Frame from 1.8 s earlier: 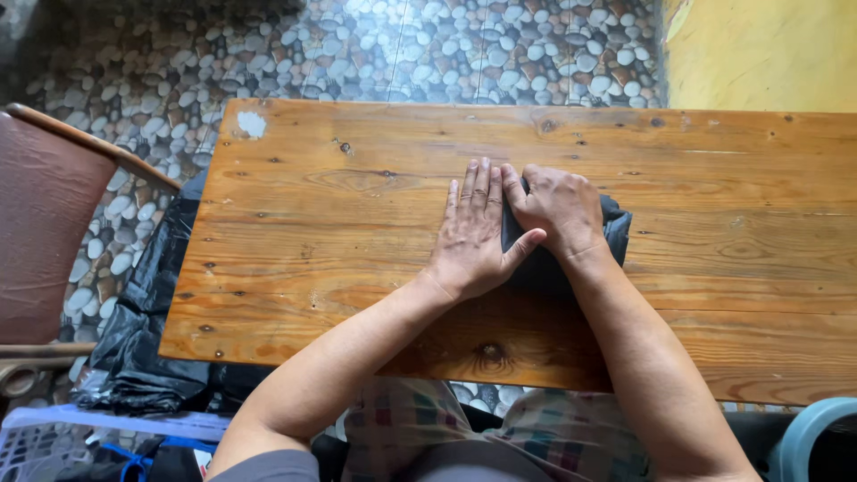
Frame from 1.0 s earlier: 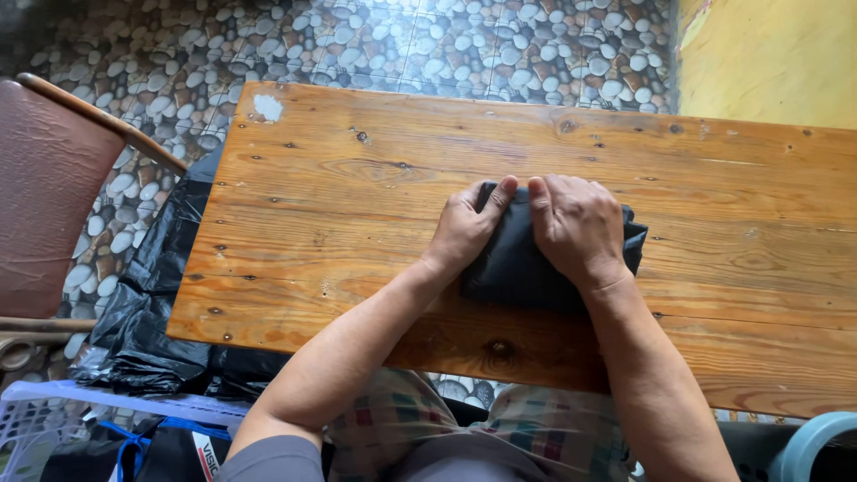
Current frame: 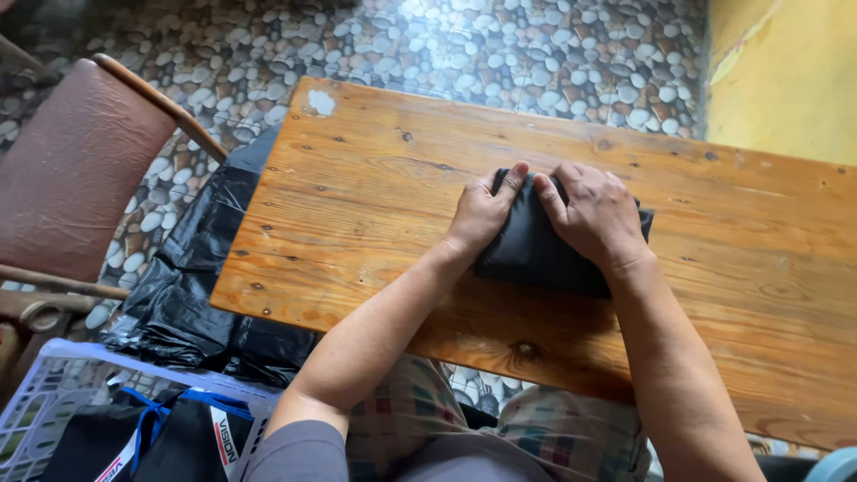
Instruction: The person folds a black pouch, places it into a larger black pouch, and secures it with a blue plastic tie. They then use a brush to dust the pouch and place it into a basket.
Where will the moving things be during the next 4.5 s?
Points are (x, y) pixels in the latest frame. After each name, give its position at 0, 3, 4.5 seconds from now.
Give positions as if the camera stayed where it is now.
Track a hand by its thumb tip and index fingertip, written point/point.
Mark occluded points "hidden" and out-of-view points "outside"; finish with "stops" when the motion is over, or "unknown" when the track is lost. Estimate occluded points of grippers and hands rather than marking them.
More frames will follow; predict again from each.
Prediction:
folded black fabric bundle: (546, 241) (542, 218) (469, 240)
black pouch with blue zipper: (198, 439) (133, 325) (462, 294)
left hand: (524, 165)/(519, 193) (164, 343)/(152, 367) (414, 196)/(424, 214)
right hand: (539, 180)/(555, 181) (535, 153)/(544, 172) (469, 174)/(493, 198)

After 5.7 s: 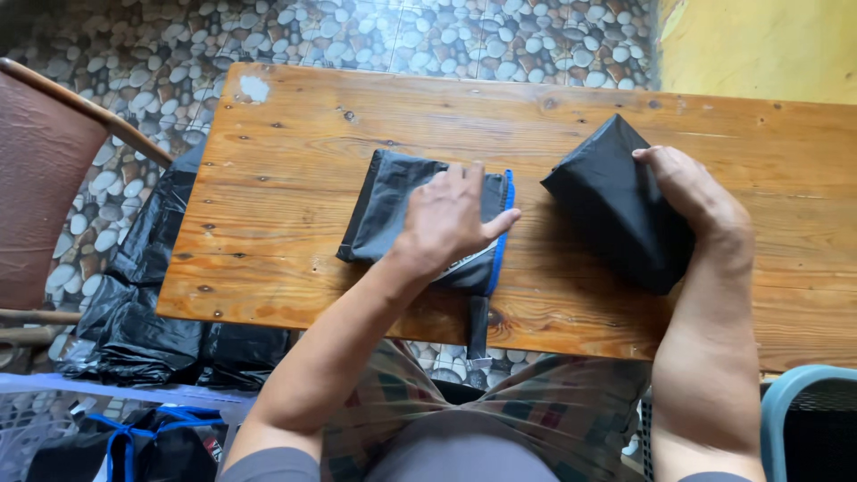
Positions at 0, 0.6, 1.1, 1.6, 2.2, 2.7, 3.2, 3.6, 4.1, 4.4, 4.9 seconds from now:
folded black fabric bundle: (619, 204) (634, 206) (566, 201) (533, 173) (512, 155) (522, 142) (498, 155) (503, 150) (513, 155) (529, 150) (530, 173)
black pouch with blue zipper: (415, 221) (422, 161) (386, 133) (383, 87) (379, 74) (381, 62) (374, 58) (399, 31) (383, 21) (383, 29) outside
left hand: (521, 212)/(476, 172) (504, 141)/(501, 125) (475, 121)/(467, 91) (474, 103)/(469, 72) (472, 101)/(468, 66) (466, 103)/(469, 61) (473, 106)/(475, 72) (474, 108)/(481, 75) (493, 112)/(497, 71) (516, 134)/(519, 75) (446, 87)/(391, 39)
right hand: (645, 151)/(633, 160) (651, 164)/(659, 169) (590, 190)/(609, 162) (550, 169)/(572, 118) (513, 161)/(529, 119) (529, 151)/(549, 107) (496, 164)/(498, 130) (500, 156)/(498, 115) (498, 146)/(509, 105) (512, 142)/(552, 63) (560, 130)/(605, 79)

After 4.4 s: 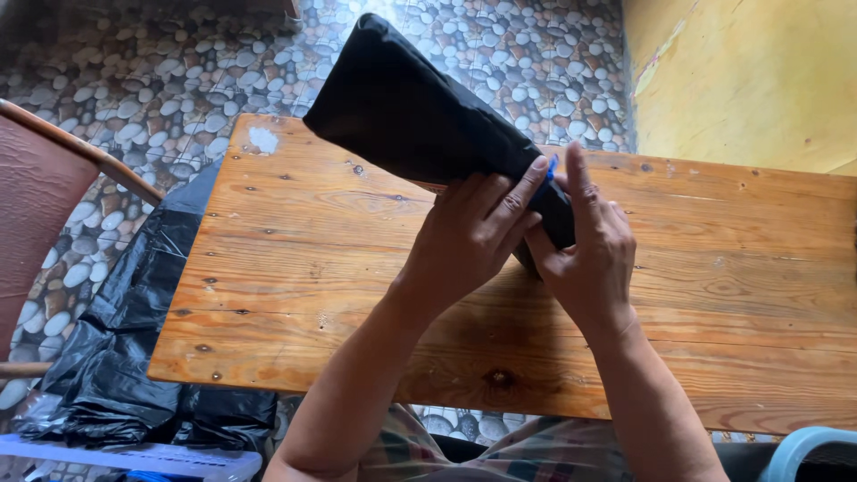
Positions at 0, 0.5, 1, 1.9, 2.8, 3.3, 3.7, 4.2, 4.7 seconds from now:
folded black fabric bundle: (549, 225) (544, 241) (542, 248) (555, 266) (547, 253) stops
black pouch with blue zipper: (415, 114) (516, 84) (521, 86) (500, 157) (510, 153) (517, 148) stops
left hand: (539, 212)/(546, 162) (471, 165)/(413, 114) (476, 149)/(484, 174) (452, 151)/(479, 167) (454, 160)/(469, 197) (482, 185)/(480, 142) (487, 187)/(487, 175) (473, 184)/(480, 168) (485, 192)/(491, 183)
right hand: (529, 214)/(574, 151) (573, 202)/(615, 159) (572, 203)/(597, 164) (582, 212)/(569, 180) (577, 202)/(583, 176) (579, 199)/(587, 176) (573, 200)/(582, 176) (575, 197)/(582, 175) (573, 193)/(585, 177)

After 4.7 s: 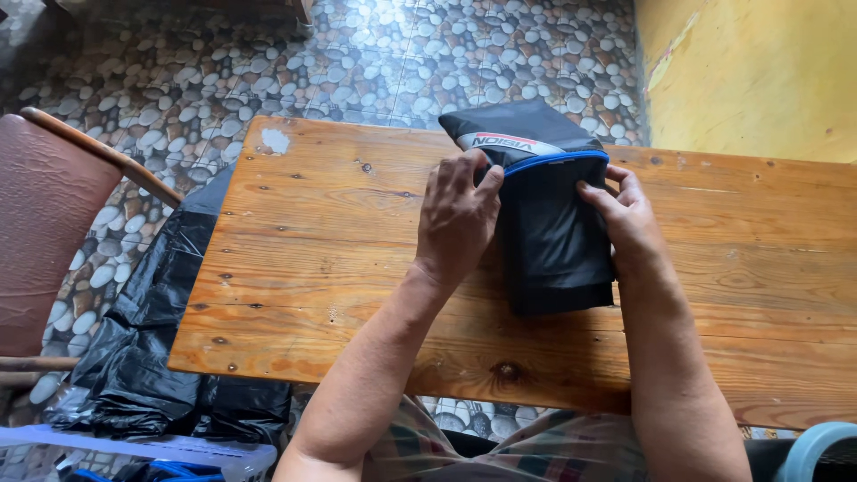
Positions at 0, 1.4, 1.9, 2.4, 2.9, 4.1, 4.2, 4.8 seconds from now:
folded black fabric bundle: (557, 241) (543, 252) (538, 267) hidden hidden hidden hidden hidden
black pouch with blue zipper: (522, 137) (579, 117) (580, 190) (557, 210) (546, 216) (540, 231) stops
left hand: (492, 185)/(497, 175) (537, 227)/(505, 165) (536, 269)/(517, 210) (535, 260)/(523, 198) (525, 255)/(502, 206) (531, 256)/(514, 216) (529, 257)/(515, 215) (528, 254)/(522, 201)
right hand: (581, 185)/(593, 169) (605, 241)/(625, 193) (579, 272)/(588, 213) (574, 273)/(580, 233) (569, 258)/(577, 228) (509, 233)/(527, 179) (509, 227)/(526, 178) (542, 243)/(551, 148)

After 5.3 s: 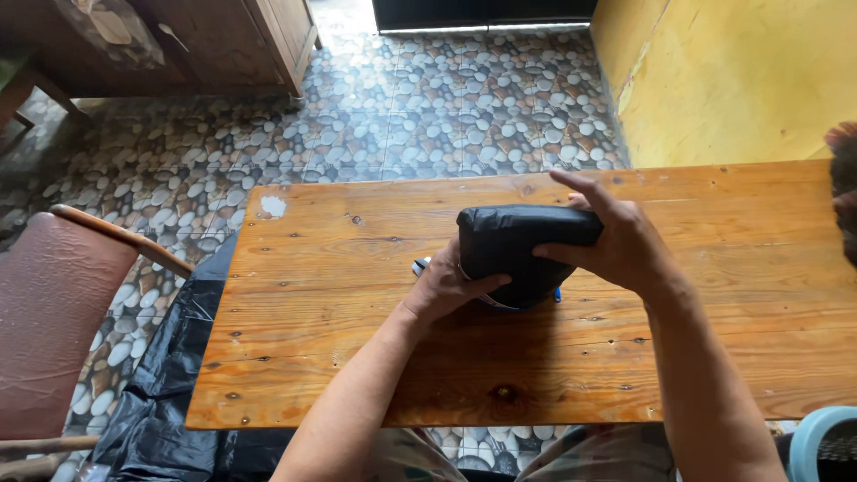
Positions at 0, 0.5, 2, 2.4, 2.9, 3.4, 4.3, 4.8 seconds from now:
black pouch with blue zipper: (522, 252) (522, 249) (518, 219) (550, 309) (532, 311) (523, 319) (535, 314) (534, 311)
left hand: (509, 283)/(490, 239) (509, 281)/(485, 253) (523, 274)/(505, 309) (545, 307)/(543, 262) (520, 299)/(516, 290) (520, 297)/(522, 278) (524, 295)/(519, 285) (524, 305)/(530, 277)
right hand: (543, 260)/(554, 170) (532, 286)/(532, 254) (560, 227)/(566, 205) (566, 294)/(559, 267) (554, 306)/(544, 252) (547, 303)/(537, 275) (553, 289)/(540, 286) (548, 285)/(546, 286)

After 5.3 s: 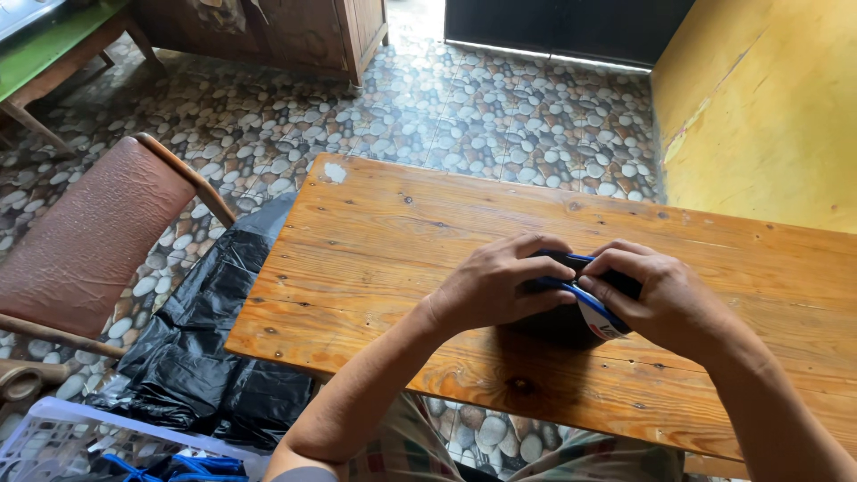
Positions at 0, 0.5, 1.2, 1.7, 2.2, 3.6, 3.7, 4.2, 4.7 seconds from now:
left hand: (569, 299)/(570, 277) (569, 298)/(562, 279) (569, 290)/(559, 278) (563, 286)/(568, 267) (566, 296)/(563, 276) (567, 284)/(567, 258) (566, 284)/(566, 259) (567, 283)/(562, 268) (563, 280)/(565, 258)
right hand: (585, 287)/(585, 285) (587, 284)/(584, 284) (591, 309)/(576, 275) (590, 302)/(580, 279) (592, 305)/(581, 285) (592, 303)/(593, 284) (592, 301)/(595, 283) (587, 296)/(586, 271) (588, 294)/(584, 275)

